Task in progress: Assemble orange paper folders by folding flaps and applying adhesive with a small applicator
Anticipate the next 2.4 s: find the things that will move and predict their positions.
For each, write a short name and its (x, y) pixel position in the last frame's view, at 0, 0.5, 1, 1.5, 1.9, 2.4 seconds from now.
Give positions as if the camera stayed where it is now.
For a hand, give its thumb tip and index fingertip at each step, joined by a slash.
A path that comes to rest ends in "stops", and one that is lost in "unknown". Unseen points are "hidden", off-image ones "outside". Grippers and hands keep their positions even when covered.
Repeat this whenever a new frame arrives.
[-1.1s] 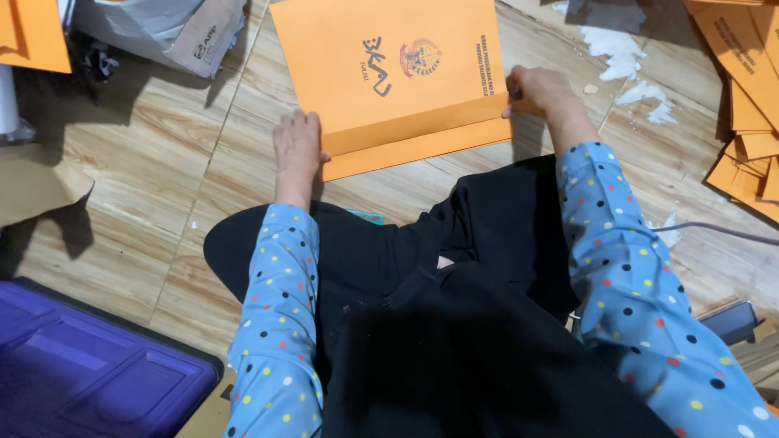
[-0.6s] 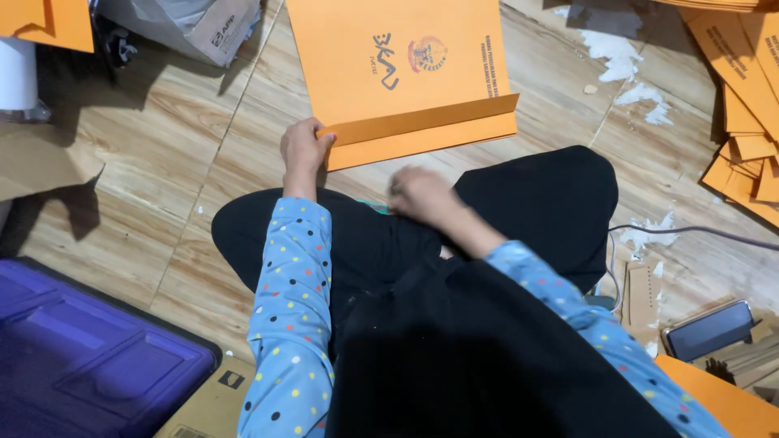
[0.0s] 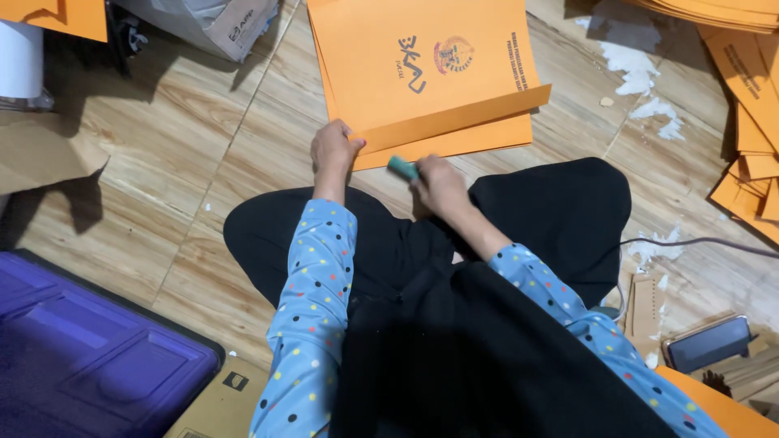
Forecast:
orange printed paper folder: (430, 56) (429, 58) (428, 67) (431, 63) (432, 59) (384, 82)
small teal applicator: (404, 170) (477, 105) (524, 101) (353, 169) (379, 207) hidden
left hand: (362, 144)/(353, 139) (360, 146)/(350, 142) (358, 140)/(356, 134) (354, 140)/(357, 138) (390, 147)/(382, 137) (448, 146)/(438, 150)
right hand: (414, 184)/(417, 172) (482, 125)/(484, 119) (514, 115)/(527, 108) (364, 180)/(359, 170) (386, 197)/(392, 192) (446, 174)/(445, 160)

